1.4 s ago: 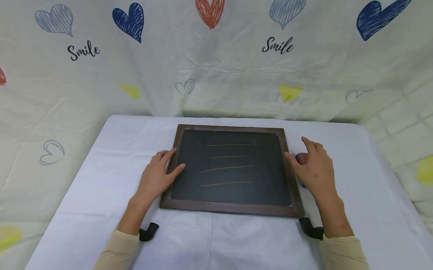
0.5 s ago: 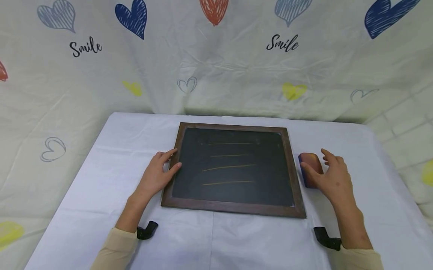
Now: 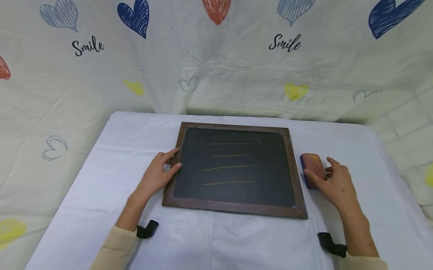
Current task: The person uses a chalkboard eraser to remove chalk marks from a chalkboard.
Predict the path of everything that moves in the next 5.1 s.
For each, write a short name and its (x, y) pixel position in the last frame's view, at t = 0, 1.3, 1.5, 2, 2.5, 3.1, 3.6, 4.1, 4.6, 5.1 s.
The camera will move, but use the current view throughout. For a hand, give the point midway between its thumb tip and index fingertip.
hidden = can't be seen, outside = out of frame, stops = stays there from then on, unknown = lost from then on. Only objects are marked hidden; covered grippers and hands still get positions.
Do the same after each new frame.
blue chalkboard eraser: (314, 170) (318, 170) (321, 166) (326, 160) (326, 152) (315, 152) (306, 150) (296, 143) (286, 140) (279, 138)
right hand: (324, 165) (329, 177) (333, 172) (336, 161) (337, 150) (328, 145) (314, 142) (298, 138) (286, 139) (278, 139)

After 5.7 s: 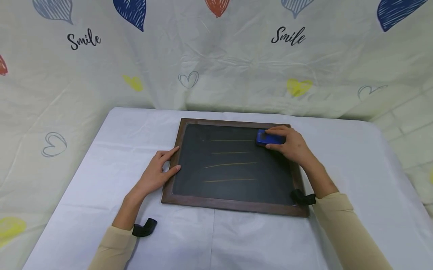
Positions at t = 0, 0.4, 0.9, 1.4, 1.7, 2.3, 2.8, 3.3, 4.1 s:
blue chalkboard eraser: (273, 138) (274, 139) (273, 139) (273, 139) (272, 139) (267, 138) (258, 137) (244, 137) (228, 137)
right hand: (273, 139) (281, 139) (281, 141) (280, 140) (280, 140) (272, 141) (264, 140) (249, 139) (232, 139)

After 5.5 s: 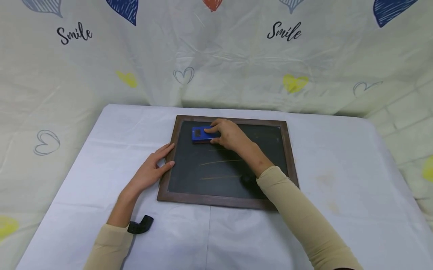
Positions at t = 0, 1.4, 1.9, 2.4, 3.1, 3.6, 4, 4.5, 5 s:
blue chalkboard eraser: (209, 134) (233, 134) (242, 134) (249, 135) (263, 136) (267, 137) (267, 136) (267, 139) (270, 145)
right hand: (213, 136) (237, 136) (246, 136) (254, 137) (269, 139) (273, 139) (273, 140) (274, 141) (275, 148)

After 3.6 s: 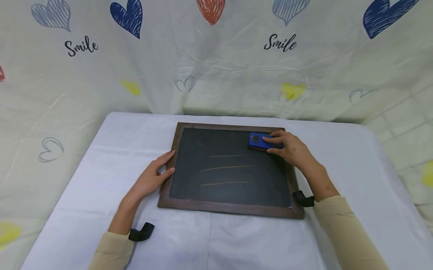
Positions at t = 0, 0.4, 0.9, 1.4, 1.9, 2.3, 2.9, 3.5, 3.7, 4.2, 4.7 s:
blue chalkboard eraser: (266, 143) (266, 142) (266, 144) (268, 151) (267, 151) (263, 151) (251, 149) (241, 149) (238, 150) (231, 149) (224, 149)
right hand: (272, 145) (272, 145) (273, 147) (274, 153) (273, 154) (269, 153) (257, 152) (245, 151) (243, 151) (235, 151) (228, 151)

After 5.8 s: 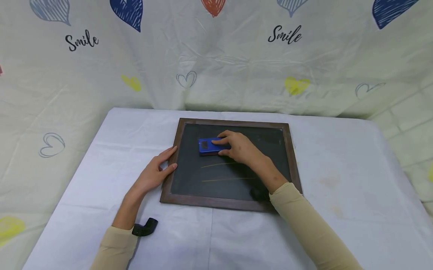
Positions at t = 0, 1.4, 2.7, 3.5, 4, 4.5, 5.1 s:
blue chalkboard eraser: (216, 146) (250, 145) (270, 149) (272, 157) (272, 160) (258, 157) (234, 155)
right hand: (221, 148) (256, 147) (276, 151) (278, 160) (278, 161) (264, 159) (240, 157)

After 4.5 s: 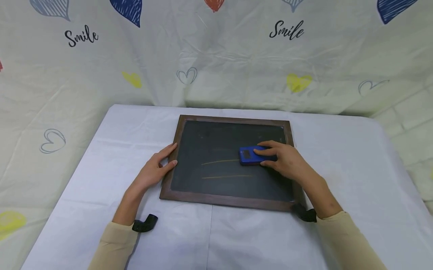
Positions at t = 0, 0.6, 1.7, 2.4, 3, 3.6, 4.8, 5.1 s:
blue chalkboard eraser: (258, 155) (234, 153) (199, 155) (204, 154) (235, 148) (256, 149) (258, 150) (240, 154)
right hand: (264, 157) (240, 155) (205, 157) (211, 156) (241, 150) (263, 151) (264, 152) (246, 156)

